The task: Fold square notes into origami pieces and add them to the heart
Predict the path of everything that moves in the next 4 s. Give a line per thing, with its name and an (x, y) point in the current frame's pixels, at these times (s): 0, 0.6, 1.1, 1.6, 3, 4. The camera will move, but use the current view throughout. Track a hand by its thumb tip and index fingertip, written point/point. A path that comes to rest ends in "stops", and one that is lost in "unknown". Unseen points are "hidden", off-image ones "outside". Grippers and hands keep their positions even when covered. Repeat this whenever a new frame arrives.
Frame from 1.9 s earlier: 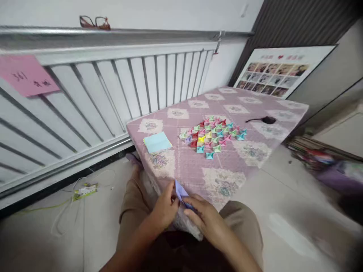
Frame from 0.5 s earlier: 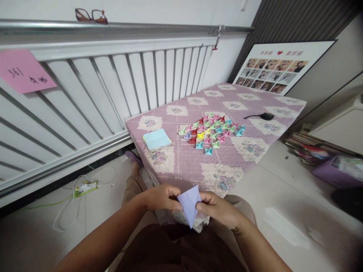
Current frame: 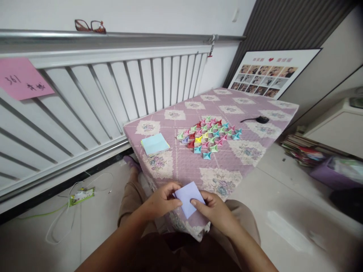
lavender origami paper: (189, 198) (189, 194) (191, 198) (189, 200) (188, 196) (187, 189)
left hand: (183, 204)/(183, 194) (191, 203)/(193, 206) (188, 203)/(190, 208) (186, 203)/(187, 208) (181, 190)/(183, 191) (188, 222)/(191, 202)
right hand: (190, 200)/(190, 202) (192, 200)/(192, 205) (193, 193)/(195, 198) (189, 192)/(191, 189) (191, 193)/(190, 194) (192, 194)/(188, 187)

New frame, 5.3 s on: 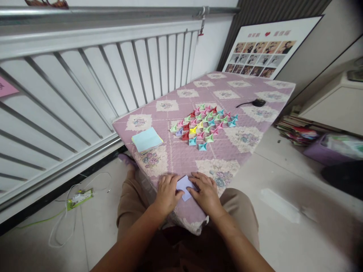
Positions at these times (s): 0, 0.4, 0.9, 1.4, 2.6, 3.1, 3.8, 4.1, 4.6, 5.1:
left hand: (181, 190)/(181, 178) (182, 191)/(182, 179) (180, 187)/(180, 185) (177, 190)/(179, 189) (184, 196)/(178, 190) (184, 197)/(180, 188) (183, 197)/(180, 188) (185, 199)/(187, 191) (182, 208)/(188, 199) (182, 205)/(188, 199)
right hand: (190, 186)/(189, 179) (190, 186)/(189, 178) (190, 187)/(191, 188) (192, 193)/(190, 191) (192, 188)/(193, 180) (192, 189)/(193, 186) (192, 195)/(188, 193) (193, 197)/(187, 193) (199, 198)/(194, 191) (190, 191)/(190, 192)

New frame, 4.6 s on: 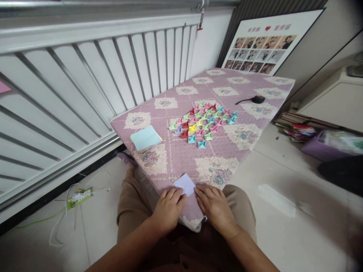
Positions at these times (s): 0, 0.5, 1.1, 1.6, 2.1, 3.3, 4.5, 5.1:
left hand: (181, 205)/(187, 196) (182, 203)/(187, 197) (182, 189)/(180, 179) (181, 189)/(179, 181) (180, 187)/(182, 181) (177, 195)/(178, 196) (176, 189)/(172, 190) (173, 191)/(171, 192)
right hand: (198, 196)/(193, 189) (189, 189)/(190, 190) (190, 188)/(191, 178) (190, 188)/(190, 178) (190, 187)/(191, 184) (191, 192)/(187, 193) (191, 184)/(191, 183) (183, 195)/(180, 185)

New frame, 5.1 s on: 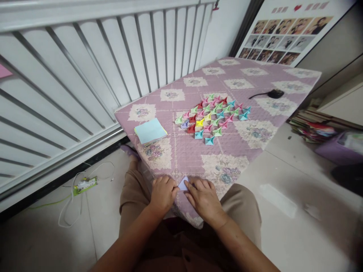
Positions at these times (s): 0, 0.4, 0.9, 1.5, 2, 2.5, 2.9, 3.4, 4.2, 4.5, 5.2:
lavender origami paper: (183, 184) (184, 184) (186, 184) (183, 182) (184, 181) (187, 182) (188, 189) (189, 197) (188, 200) (188, 198) (184, 189)
left hand: (177, 188)/(175, 188) (179, 193)/(184, 189) (181, 192)/(183, 188) (180, 187)/(181, 187) (181, 180)/(184, 179) (177, 177)/(184, 173) (181, 185)/(184, 181) (183, 199)/(191, 193) (183, 204)/(181, 204) (181, 202)/(181, 200) (172, 193)/(178, 195)
right hand: (187, 192)/(184, 181) (187, 191)/(186, 178) (191, 189)/(186, 179) (187, 187)/(185, 181) (188, 179)/(188, 183) (187, 177)/(185, 179) (183, 189)/(181, 185) (187, 195)/(181, 193) (188, 196)/(186, 197) (191, 194)/(187, 195) (189, 199)/(185, 184)

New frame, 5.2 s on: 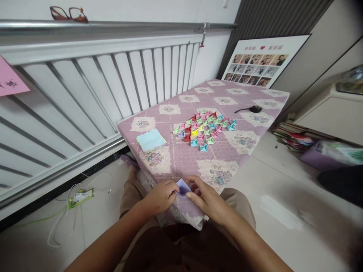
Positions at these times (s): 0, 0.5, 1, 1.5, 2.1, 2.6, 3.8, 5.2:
left hand: (173, 193)/(179, 193) (180, 197)/(181, 197) (183, 193)/(182, 190) (182, 191)/(180, 174) (186, 195)/(187, 197) (183, 193)/(183, 201) (178, 187)/(181, 185) (177, 195)/(183, 190)
right hand: (188, 193)/(184, 182) (185, 197)/(182, 198) (184, 188)/(186, 191) (186, 186)/(188, 180) (184, 184)/(186, 186) (189, 179)/(191, 188) (188, 186)/(187, 183) (192, 195)/(186, 191)

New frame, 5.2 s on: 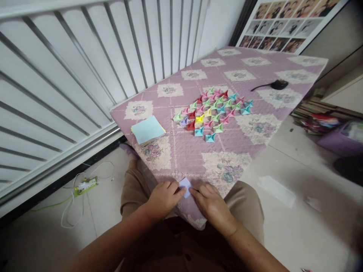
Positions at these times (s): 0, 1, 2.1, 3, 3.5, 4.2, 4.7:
left hand: (178, 195)/(185, 189) (178, 200)/(183, 189) (180, 188)/(178, 183) (180, 191)/(180, 188) (183, 190)/(185, 192) (184, 196)/(182, 196) (182, 191)/(180, 194)
right hand: (195, 195)/(188, 190) (190, 203)/(183, 193) (189, 187)/(187, 179) (190, 191)/(189, 191) (191, 192)/(189, 191) (194, 194)/(193, 193) (192, 189)/(197, 192)

